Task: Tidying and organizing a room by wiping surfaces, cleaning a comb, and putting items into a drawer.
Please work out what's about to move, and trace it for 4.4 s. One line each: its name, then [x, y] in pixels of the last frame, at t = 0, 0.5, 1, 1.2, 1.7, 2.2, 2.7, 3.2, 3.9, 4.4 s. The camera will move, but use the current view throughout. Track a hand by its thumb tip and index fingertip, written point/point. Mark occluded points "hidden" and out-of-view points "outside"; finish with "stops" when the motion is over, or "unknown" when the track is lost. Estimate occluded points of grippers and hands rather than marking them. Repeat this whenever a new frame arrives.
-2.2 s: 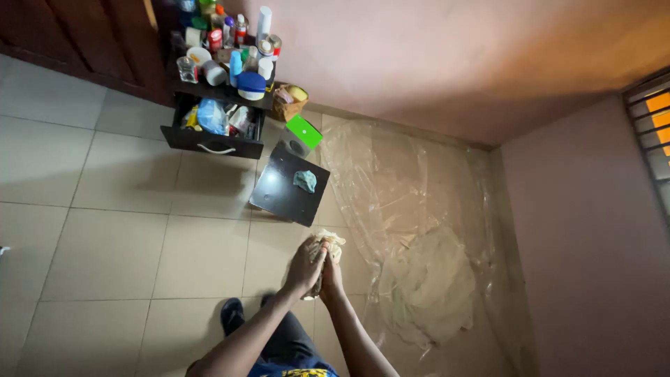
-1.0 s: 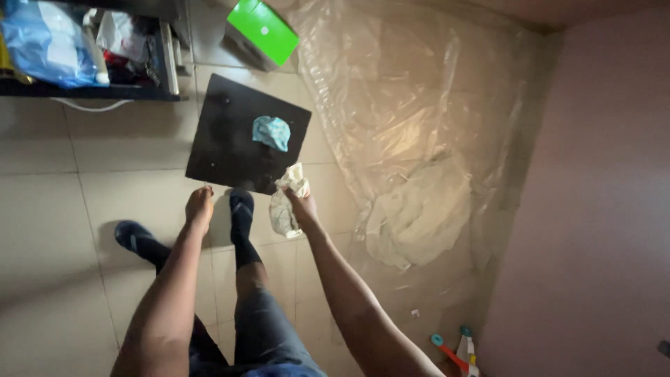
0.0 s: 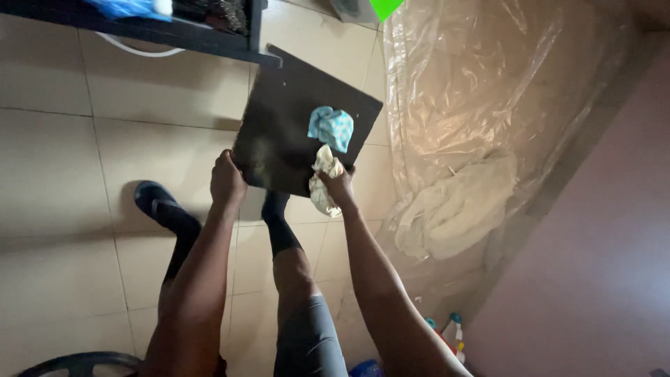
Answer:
cream cloth: [326, 181] [322, 192] [280, 165] [270, 151] [258, 96] [247, 73] [216, 47] [180, 25] [180, 25] hidden
black-topped wooden stool: [304, 124] [294, 146] [233, 127] [226, 109] [211, 54] [198, 27] [186, 19] [181, 36] [181, 36] hidden
blue checked cloth: [331, 127] [314, 143] [254, 115] [238, 94] [205, 21] outside outside outside hidden hidden
black drawer with silver handle: [147, 26] [147, 26] [147, 26] [168, 17] outside outside outside outside outside hidden
left hand: [242, 170]/[232, 151] [245, 201]/[229, 183] [209, 175]/[197, 178] [202, 151]/[148, 143] [194, 109]/[120, 84] [174, 74]/[88, 35] [198, 75]/[183, 74] [132, 170]/[127, 134] unknown
right hand: [317, 172]/[329, 158] [314, 184]/[327, 170] [273, 167]/[288, 144] [267, 155]/[279, 131] [259, 102]/[271, 72] [246, 77]/[262, 49] [223, 40]/[247, 16] [164, 194]/[148, 180] unknown

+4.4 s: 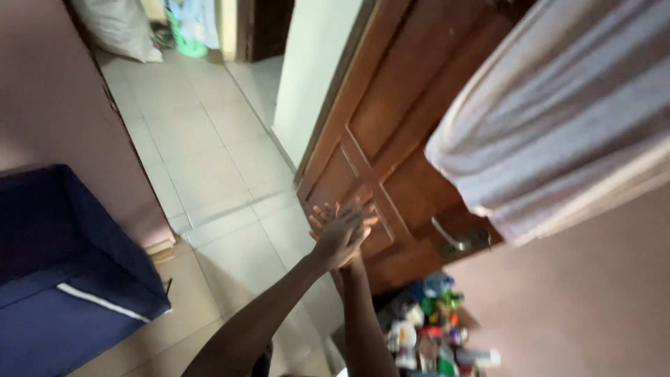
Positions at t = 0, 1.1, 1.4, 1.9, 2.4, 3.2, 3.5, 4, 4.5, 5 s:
left hand: [366, 230]/[373, 215] [278, 40]/[277, 36] [263, 41]/[265, 41] outside outside outside outside outside outside outside
right hand: [356, 222]/[332, 207] [259, 60]/[241, 58] [239, 20]/[216, 11] outside outside outside outside outside outside outside

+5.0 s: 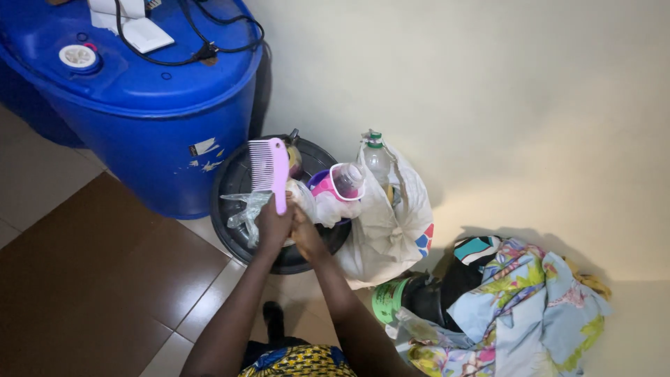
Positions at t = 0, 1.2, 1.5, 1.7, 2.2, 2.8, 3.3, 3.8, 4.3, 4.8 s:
lilac comb: [272, 170] [241, 166] [260, 163] [280, 166] [279, 163] [324, 162] [319, 170] [303, 192] outside outside
clear plastic bag: [251, 212] [285, 199] [298, 200] [306, 208] [309, 193] [344, 173] [344, 170] [345, 179] [345, 179] hidden
left hand: [293, 203]/[289, 196] [286, 195]/[273, 190] [293, 193]/[284, 190] [302, 200]/[298, 198] [309, 191]/[305, 187] [338, 197]/[332, 193] [332, 206]/[327, 203] [315, 221]/[311, 216] [183, 373]/[176, 352] outside
right hand: [284, 215]/[280, 203] [294, 197]/[285, 186] [302, 210]/[308, 174] [311, 200]/[309, 191] [307, 205]/[316, 187] [353, 170]/[354, 165] [355, 159]/[363, 151] [311, 204]/[305, 207] outside outside

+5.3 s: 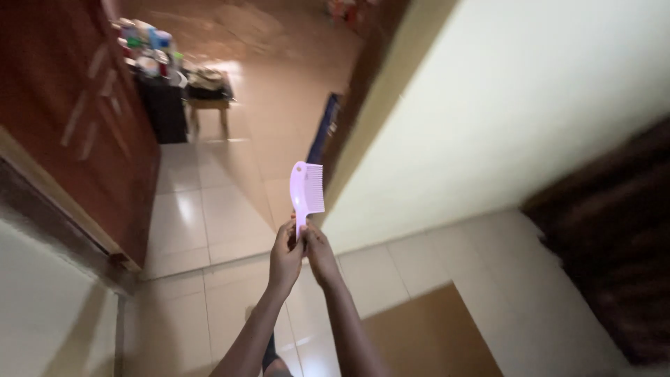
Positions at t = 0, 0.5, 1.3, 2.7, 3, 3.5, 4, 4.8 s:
lilac comb: [306, 192] [271, 106] [212, 22] outside outside outside outside outside
left hand: [302, 232]/[299, 218] [265, 145]/[261, 133] [204, 60]/[198, 42] [276, 2]/outside outside outside outside outside
right hand: [304, 227]/[293, 219] [269, 137]/[262, 132] [204, 43]/[205, 41] [277, 4]/[279, 1] outside outside outside outside

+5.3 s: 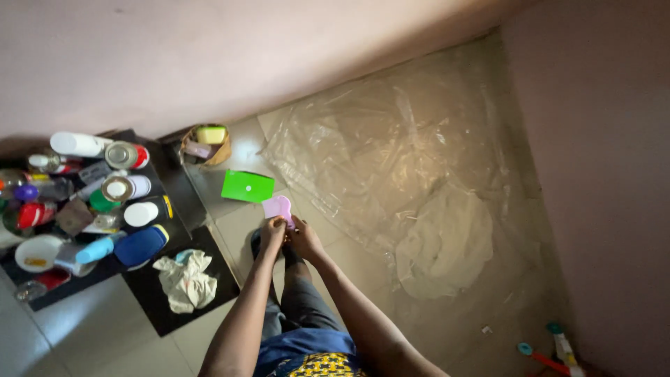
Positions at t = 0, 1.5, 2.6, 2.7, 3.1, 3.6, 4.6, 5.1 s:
lilac comb: [278, 208] [256, 174] [252, 166] [253, 166] [255, 168] [254, 169] hidden hidden
left hand: [287, 219]/[285, 215] [258, 185]/[259, 185] [257, 171]/[259, 176] [258, 173]/[260, 179] [259, 176]/[260, 177] [261, 176]/[254, 171] [265, 178]/[261, 171] [271, 165]/[256, 145]
right hand: [289, 227]/[291, 214] [264, 185]/[263, 179] [262, 179]/[262, 177] [262, 180]/[262, 177] [264, 182]/[264, 178] [265, 186]/[263, 166] [266, 186]/[264, 166] [269, 168]/[260, 143]

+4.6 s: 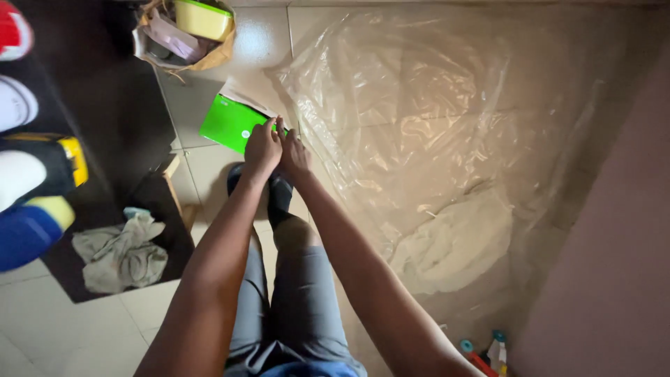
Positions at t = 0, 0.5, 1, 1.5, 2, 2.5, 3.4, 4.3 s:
left hand: [276, 134]/[273, 120] [321, 212]/[302, 165] unknown
right hand: [274, 147]/[280, 116] [314, 216]/[313, 161] unknown

